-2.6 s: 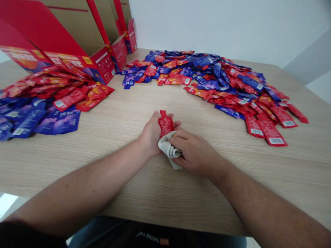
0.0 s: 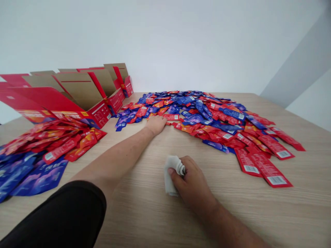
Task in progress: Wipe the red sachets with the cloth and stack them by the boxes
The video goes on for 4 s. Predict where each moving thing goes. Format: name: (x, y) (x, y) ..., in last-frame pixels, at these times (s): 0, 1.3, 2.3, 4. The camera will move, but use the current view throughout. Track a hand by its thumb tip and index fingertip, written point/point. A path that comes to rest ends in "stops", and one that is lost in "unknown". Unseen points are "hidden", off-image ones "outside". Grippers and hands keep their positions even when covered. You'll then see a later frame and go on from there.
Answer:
white cloth: (173, 174) (171, 174) (163, 182) (161, 193)
red sachet: (164, 120) (159, 182) (158, 184) (155, 191)
left hand: (164, 123)/(165, 123) (160, 180)/(161, 177) (152, 161)/(168, 162) (159, 163)/(158, 165)
right hand: (172, 169)/(173, 169) (169, 172)/(171, 171) (160, 190)/(159, 183) (161, 195)/(163, 190)

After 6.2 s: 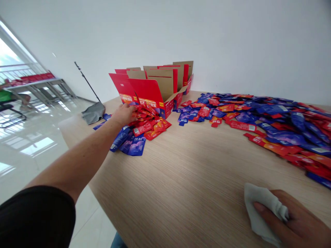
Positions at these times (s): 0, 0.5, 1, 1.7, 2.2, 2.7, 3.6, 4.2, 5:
white cloth: (263, 210) (258, 207) (253, 204) (261, 204) (278, 203) (265, 213) (251, 219) (256, 196) (308, 196)
red sachet: (216, 122) (216, 122) (215, 118) (228, 183) (257, 199) (248, 190) (236, 199) (250, 221) (248, 210)
left hand: (136, 119)/(136, 111) (188, 133)/(189, 129) (219, 124)/(215, 119) (214, 165)/(220, 166) (262, 183)/(270, 187) (244, 176)/(265, 187) (232, 169)/(254, 176) (244, 180)/(267, 195) (258, 188)/(254, 189)
right hand: (254, 204)/(257, 206) (255, 199)/(259, 205) (253, 201)/(254, 203) (259, 201)/(263, 203) (271, 196)/(268, 192) (260, 207)/(257, 198) (254, 231)/(249, 223) (258, 196)/(255, 191) (306, 195)/(297, 189)

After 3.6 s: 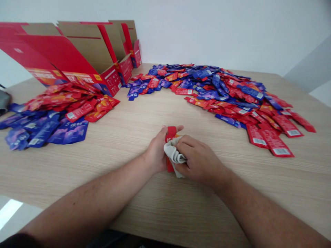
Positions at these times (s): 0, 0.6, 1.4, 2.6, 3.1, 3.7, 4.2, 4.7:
white cloth: (175, 154) (179, 138) (202, 126) (187, 146) (186, 147) (185, 148) (182, 146) (179, 145)
red sachet: (171, 146) (177, 156) (175, 149) (101, 109) (48, 73) hidden hidden hidden
left hand: (166, 126)/(182, 127) (174, 131)/(186, 135) (180, 133)/(178, 134) (97, 96)/(103, 91) (58, 75)/(65, 78) (69, 92)/(75, 85) (160, 105)/(164, 102) (198, 105)/(201, 100)
right hand: (177, 160)/(173, 157) (179, 138)/(179, 135) (199, 125)/(199, 125) (182, 141)/(186, 144) unknown

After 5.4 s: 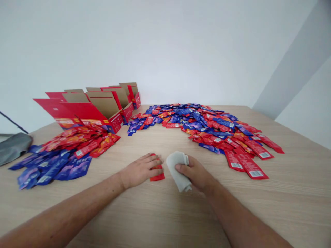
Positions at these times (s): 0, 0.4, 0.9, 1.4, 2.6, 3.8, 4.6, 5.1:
white cloth: (178, 170) (180, 163) (176, 164) (168, 165) (185, 154) (169, 168) (185, 162) (184, 164)
red sachet: (157, 172) (157, 171) (167, 165) (165, 170) (165, 169) (168, 166) (112, 142) (76, 124)
left hand: (155, 171)/(164, 173) (161, 174)/(150, 159) (167, 178)/(173, 161) (158, 155)/(171, 157) (164, 162)/(172, 160) (161, 158)/(171, 162) (107, 147)/(113, 144) (77, 125)/(82, 125)
right hand: (174, 168)/(174, 166) (176, 160)/(177, 159) (174, 163)/(175, 160) (166, 174)/(164, 169) (181, 153)/(183, 150) (167, 171)/(168, 168) (180, 158)/(186, 160) unknown

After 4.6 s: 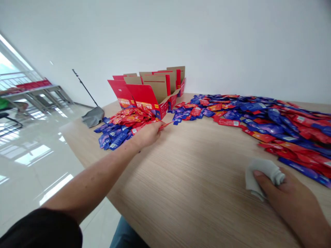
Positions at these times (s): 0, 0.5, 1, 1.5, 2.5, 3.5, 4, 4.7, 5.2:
white cloth: (263, 177) (259, 178) (255, 180) (246, 177) (248, 173) (221, 185) (237, 176) (253, 172) (273, 166)
red sachet: (163, 126) (133, 104) hidden hidden hidden hidden hidden hidden hidden
red sachet: (229, 123) (229, 123) (229, 123) (229, 123) (226, 141) (231, 166) (227, 170) (232, 180) (233, 180)
left hand: (161, 131)/(165, 129) (135, 105)/(138, 105) (139, 107)/(143, 103) (209, 127)/(214, 125) (234, 142)/(228, 139) (230, 165)/(244, 173) (227, 162)/(243, 170) (234, 167)/(247, 173) (238, 175)/(242, 172)

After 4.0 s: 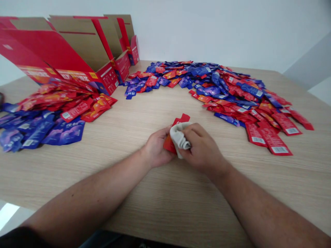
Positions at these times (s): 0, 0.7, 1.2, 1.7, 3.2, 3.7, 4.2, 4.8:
white cloth: (179, 138) (191, 130) (205, 121) (180, 136) hidden hidden (196, 137) (189, 136)
red sachet: (174, 135) (178, 142) (179, 142) (176, 146) (62, 86) hidden hidden hidden
left hand: (173, 127)/(184, 130) (178, 130)/(188, 132) (180, 136)/(184, 133) (172, 128)/(184, 130) (53, 88)/(68, 86) unknown
right hand: (177, 147)/(173, 144) (186, 137)/(185, 131) (203, 121)/(203, 117) (180, 140)/(180, 137) unknown

